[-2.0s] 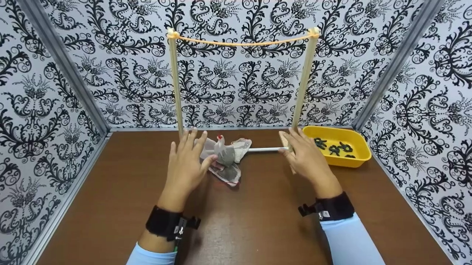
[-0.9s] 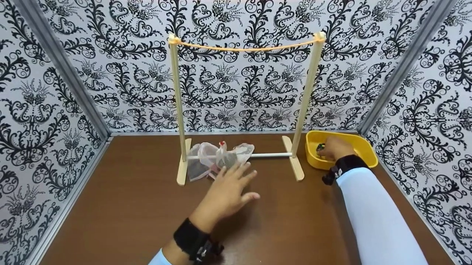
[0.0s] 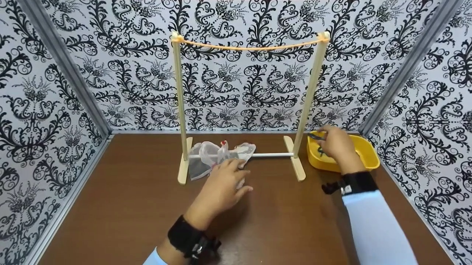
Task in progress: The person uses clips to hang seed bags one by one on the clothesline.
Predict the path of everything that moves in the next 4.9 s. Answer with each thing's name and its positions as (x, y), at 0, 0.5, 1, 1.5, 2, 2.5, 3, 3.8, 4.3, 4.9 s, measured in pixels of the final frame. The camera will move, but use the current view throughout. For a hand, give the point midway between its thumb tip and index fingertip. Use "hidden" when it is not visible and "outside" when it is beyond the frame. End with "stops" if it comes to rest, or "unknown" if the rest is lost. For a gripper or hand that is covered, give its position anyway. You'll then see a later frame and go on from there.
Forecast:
mesh bag of large dark seeds: (235, 185) (235, 185) (235, 185) (235, 185) (235, 185) (235, 185) (226, 176) (242, 107) (232, 79) (227, 79)
dark green clip: (316, 137) (260, 155) (236, 166) (238, 161) (240, 163) (230, 161) (222, 155) (204, 106) (209, 44) (219, 56)
left hand: (253, 182) (242, 167) (242, 168) (242, 163) (240, 167) (227, 167) (219, 162) (199, 106) (206, 39) (216, 49)
right hand: (319, 142) (269, 157) (244, 168) (243, 163) (244, 165) (245, 180) (236, 176) (249, 91) (241, 62) (235, 60)

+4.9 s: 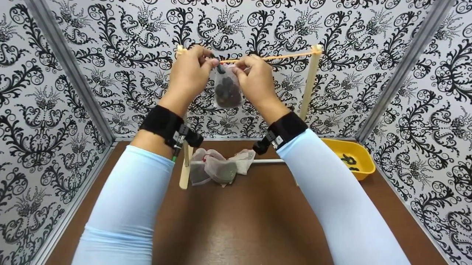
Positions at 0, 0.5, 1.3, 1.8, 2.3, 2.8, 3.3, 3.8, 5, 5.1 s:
mesh bag of large dark seeds: (227, 88) (225, 100) (221, 107) stops
dark green clip: (220, 67) (215, 76) (219, 82) stops
dark green clip: (319, 156) (319, 156) (319, 156) (319, 156) (319, 156) (318, 160) (317, 151) (315, 140) (225, 162) (220, 159)
left hand: (217, 61) (212, 78) (212, 157) (244, 175) (262, 189) (264, 189) (254, 174) (226, 162) (223, 163) (219, 163)
right hand: (234, 71) (232, 85) (284, 120) (324, 152) (318, 162) (322, 164) (324, 166) (317, 138) (233, 165) (227, 171)

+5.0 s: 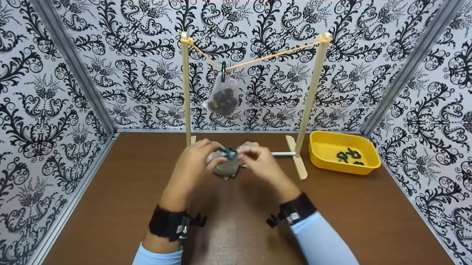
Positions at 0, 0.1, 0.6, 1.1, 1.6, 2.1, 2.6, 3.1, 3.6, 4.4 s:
mesh bag of gray-green seeds: (226, 168) (226, 168) (213, 160) (219, 158) (248, 143) (265, 110) (262, 94) (256, 89) (258, 88) (254, 89)
dark green clip: (230, 153) (225, 151) (214, 147) (210, 146) (213, 147) (220, 143) (232, 70) (240, 63) (245, 64) (246, 70)
left hand: (226, 155) (223, 154) (208, 147) (204, 146) (206, 147) (212, 141) (225, 68) (233, 58) (238, 58) (245, 68)
right hand: (237, 157) (230, 163) (217, 169) (228, 155) (253, 133) (268, 100) (265, 81) (261, 77) (263, 76) (260, 78)

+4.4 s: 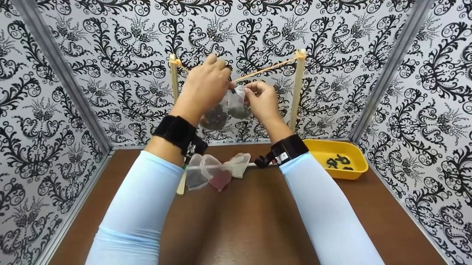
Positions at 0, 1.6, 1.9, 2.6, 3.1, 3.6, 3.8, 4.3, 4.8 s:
mesh bag of gray-green seeds: (238, 103) (236, 116) stops
dark green clip: (332, 163) hidden hidden hidden (309, 142) (242, 153) (230, 159) (228, 163) (214, 157)
left hand: (230, 84) (255, 178) (262, 185) (272, 197) (236, 173) (227, 161) (226, 162) (227, 166) (213, 161)
right hand: (245, 92) (322, 155) unknown

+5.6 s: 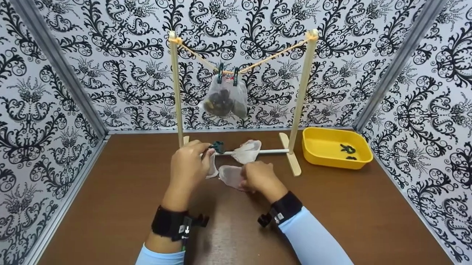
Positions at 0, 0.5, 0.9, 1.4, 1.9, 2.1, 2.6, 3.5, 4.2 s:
mesh bag of red seeds: (233, 177) (237, 177) (246, 168) (266, 122) (263, 92) (259, 90) (258, 89) (255, 94) (255, 94)
dark green clip: (217, 147) (219, 149) (217, 148) (223, 146) (239, 74) (242, 63) (249, 69) (247, 74) (247, 74)
left hand: (214, 150) (213, 150) (211, 150) (216, 145) (233, 74) (236, 63) (245, 67) (220, 137) (233, 166)
right hand: (244, 184) (243, 180) (251, 166) (269, 121) (267, 91) (264, 88) (261, 88) (267, 120) (279, 141)

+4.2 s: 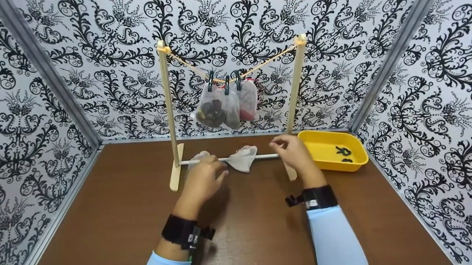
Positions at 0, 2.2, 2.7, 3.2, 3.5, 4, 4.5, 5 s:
mesh bag of white seeds: (243, 159) (243, 159) (243, 159) (243, 159) (243, 159) (238, 162) (238, 168) (245, 176)
dark green clip: (347, 160) (322, 160) (323, 138) (261, 145) (231, 162) (220, 161) (216, 161) (215, 163)
left hand: (228, 172) (250, 191) (239, 182) (218, 162) (224, 160) (217, 161) (212, 160) (211, 161)
right hand: (274, 146) (332, 161) (321, 142) (265, 144) (232, 158) (239, 162) (245, 178) (266, 171)

